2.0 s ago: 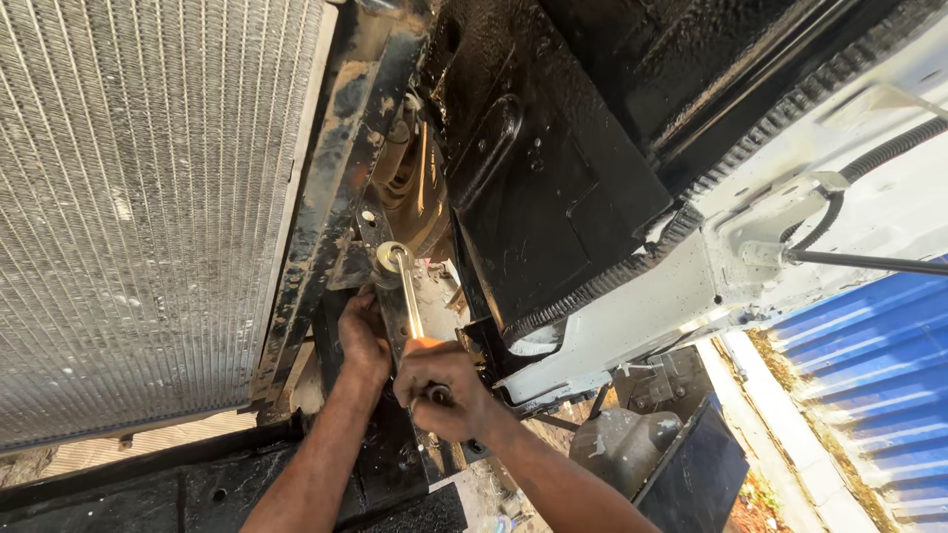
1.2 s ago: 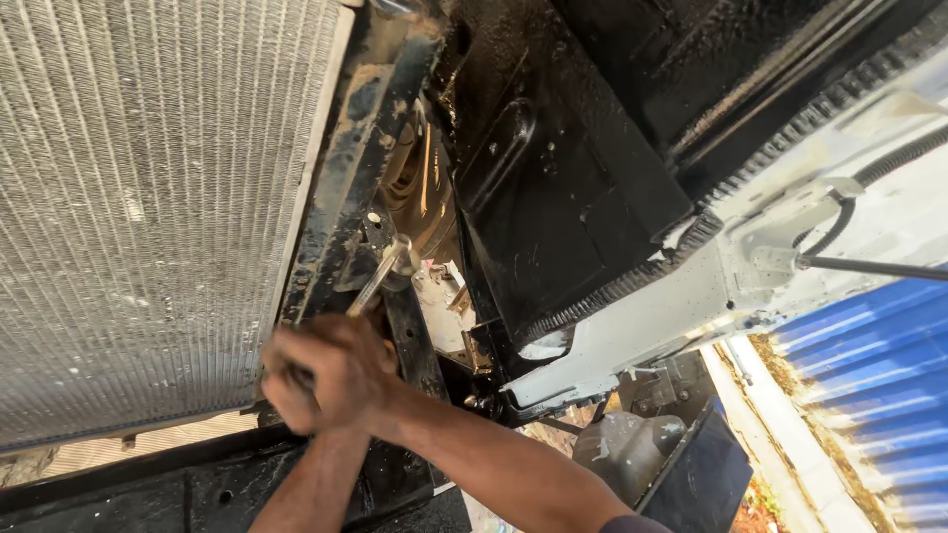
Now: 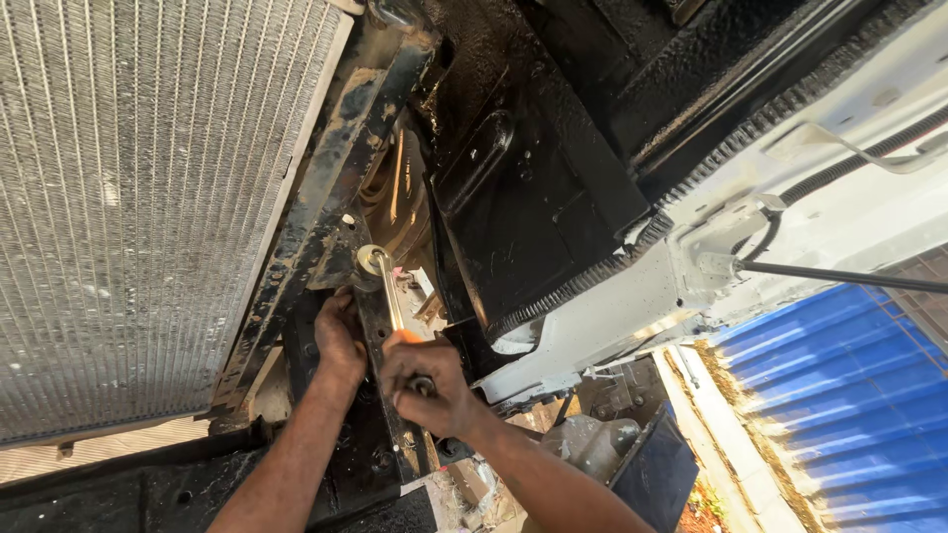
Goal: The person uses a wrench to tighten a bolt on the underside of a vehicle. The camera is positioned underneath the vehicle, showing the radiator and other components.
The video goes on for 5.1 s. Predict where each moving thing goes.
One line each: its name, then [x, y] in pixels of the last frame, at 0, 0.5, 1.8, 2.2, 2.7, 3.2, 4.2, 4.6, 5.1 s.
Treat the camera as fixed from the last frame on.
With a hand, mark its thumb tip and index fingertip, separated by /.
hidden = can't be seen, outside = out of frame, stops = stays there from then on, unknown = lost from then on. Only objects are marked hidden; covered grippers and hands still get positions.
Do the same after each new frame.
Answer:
steel ring wrench with orange handle: [396, 315] [365, 287] [353, 297] [387, 305] [416, 320] [380, 314] [402, 316] [399, 318] [361, 309]
left hand: [348, 298]/[364, 278] [342, 309]/[359, 301] [330, 325]/[343, 319] [343, 324]/[357, 318] [354, 297]/[372, 277] [340, 316]/[359, 298] [355, 307]/[364, 285] [355, 313]/[366, 293] [330, 327]/[350, 321]
right hand: [399, 386]/[390, 388] [295, 349]/[297, 358] [276, 354]/[278, 363] [329, 372]/[322, 375] [412, 401]/[401, 400] [316, 381]/[320, 384] [381, 387]/[378, 391] [357, 384]/[359, 391] [294, 384]/[289, 388]

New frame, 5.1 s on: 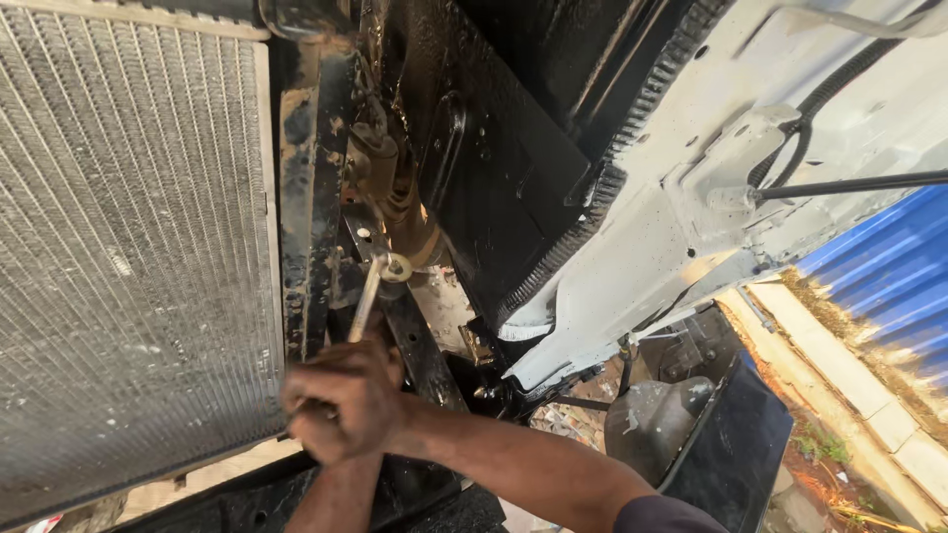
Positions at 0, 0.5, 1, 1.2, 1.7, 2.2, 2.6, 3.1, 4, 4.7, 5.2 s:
steel ring wrench with orange handle: [360, 321] [403, 328] [367, 311] [391, 320] [362, 307] [391, 321] [406, 320] [367, 312] [438, 324] [396, 327] [432, 315]
left hand: [356, 341]/[372, 331] [365, 319]/[379, 295] [372, 329]/[361, 314] [370, 324]/[385, 307] [373, 316]/[356, 306] [381, 327]/[386, 303] [365, 319]/[378, 295] [364, 325]/[365, 303] [378, 305]/[390, 282] [377, 320]/[377, 296] [378, 308]/[380, 288]
right hand: [306, 407]/[306, 410] [390, 407]/[383, 410] [305, 395]/[308, 396] [364, 397]/[363, 402] [266, 384]/[278, 389] [363, 399]/[360, 404] [380, 404]/[379, 406] [306, 416]/[311, 415] [416, 403]/[411, 404] [377, 420]/[367, 412] [442, 377]/[431, 364]

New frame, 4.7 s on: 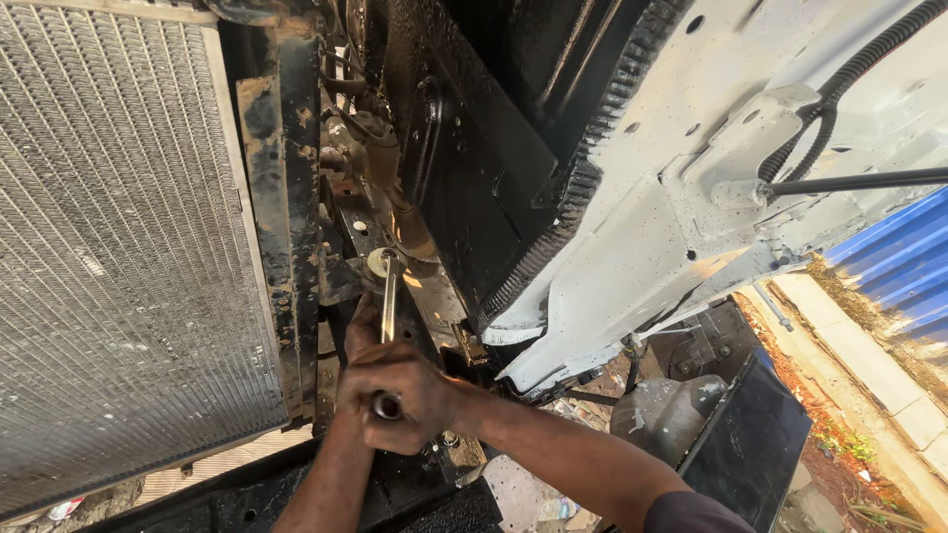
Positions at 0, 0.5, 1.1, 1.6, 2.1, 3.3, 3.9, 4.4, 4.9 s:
steel ring wrench with orange handle: [388, 324] [425, 313] [403, 324] [349, 314] [413, 330] [375, 322] [374, 322] [345, 314] [375, 333]
left hand: [377, 316]/[378, 292] [379, 304]/[383, 284] [375, 300]/[388, 283] [363, 321]/[355, 309] [354, 310]/[380, 290] [367, 314]/[344, 308] [373, 324]/[386, 309] [366, 325]/[363, 321] [358, 317]/[389, 315]
right hand: [367, 418]/[358, 410] [435, 376]/[422, 363] [392, 372]/[381, 376] [280, 378]/[265, 379] [410, 383]/[397, 391] [329, 385]/[321, 394] [331, 386]/[319, 394] [250, 383]/[249, 391] [349, 401]/[336, 407]

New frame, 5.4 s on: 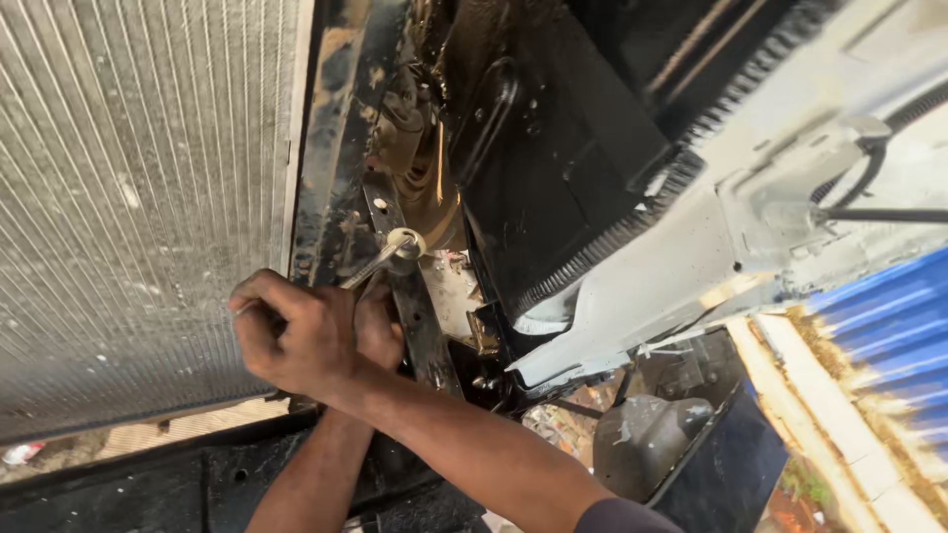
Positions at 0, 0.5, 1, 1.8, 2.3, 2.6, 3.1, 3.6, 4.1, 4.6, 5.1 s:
steel ring wrench with orange handle: [357, 277] [398, 308] [424, 319] [405, 320] [365, 291] [388, 305] [356, 291] [384, 306] [426, 317] [401, 311] [363, 295]
left hand: [348, 300]/[344, 291] [378, 289]/[398, 277] [377, 295]/[385, 266] [363, 290]/[386, 265] [353, 305]/[343, 287] [367, 302]/[383, 284] [353, 306]/[357, 300] [352, 306]/[379, 314] [374, 290]/[380, 266] [375, 291]/[389, 274] [349, 303]/[347, 295]
right hand: [263, 315]/[250, 316] [374, 376]/[368, 380] [426, 385]/[413, 390] [390, 373]/[373, 375] [266, 339]/[257, 335] [336, 365]/[317, 367] [248, 346]/[248, 356] [337, 373]/[322, 377] [425, 384]/[414, 391] [376, 365]/[358, 367] [269, 353]/[253, 355]

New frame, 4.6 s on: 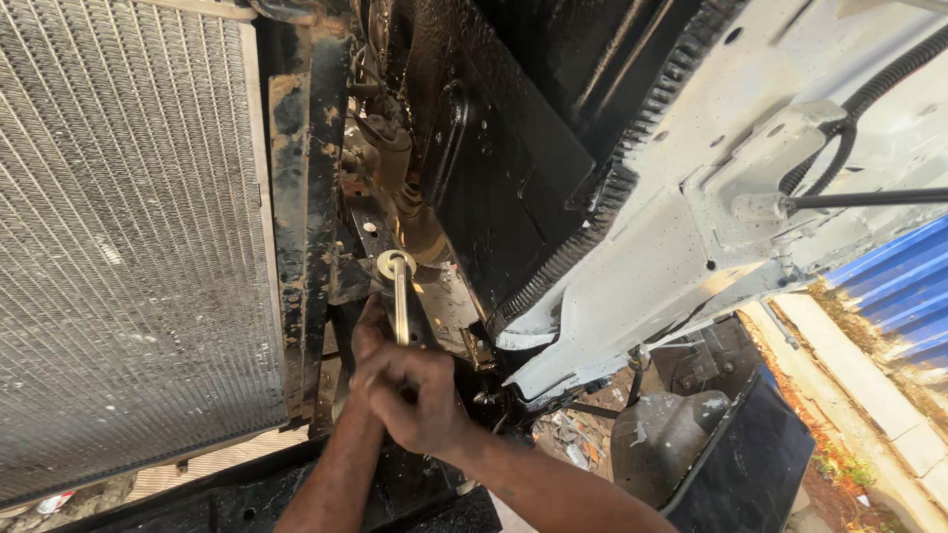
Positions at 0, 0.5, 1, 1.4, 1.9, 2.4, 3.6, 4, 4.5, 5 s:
steel ring wrench with orange handle: [401, 327] [361, 315] [416, 328] [350, 311] [405, 332] [423, 322] [433, 326] [354, 308] [404, 325] [428, 319]
left hand: [381, 309]/[395, 290] [358, 322]/[356, 315] [380, 297]/[406, 292] [358, 320]/[366, 310] [371, 309]/[397, 294] [383, 300]/[403, 287] [387, 293]/[402, 278] [371, 313]/[371, 303] [381, 306]/[388, 300] [384, 289]/[405, 280]
right hand: [381, 383]/[363, 387] [273, 381]/[258, 384] [405, 395]/[392, 402] [245, 364]/[236, 367] [382, 403]/[366, 410] [414, 395]/[394, 401] [422, 400]/[408, 405] [237, 382]/[243, 384] [367, 407]/[355, 409] [416, 401]/[399, 403]

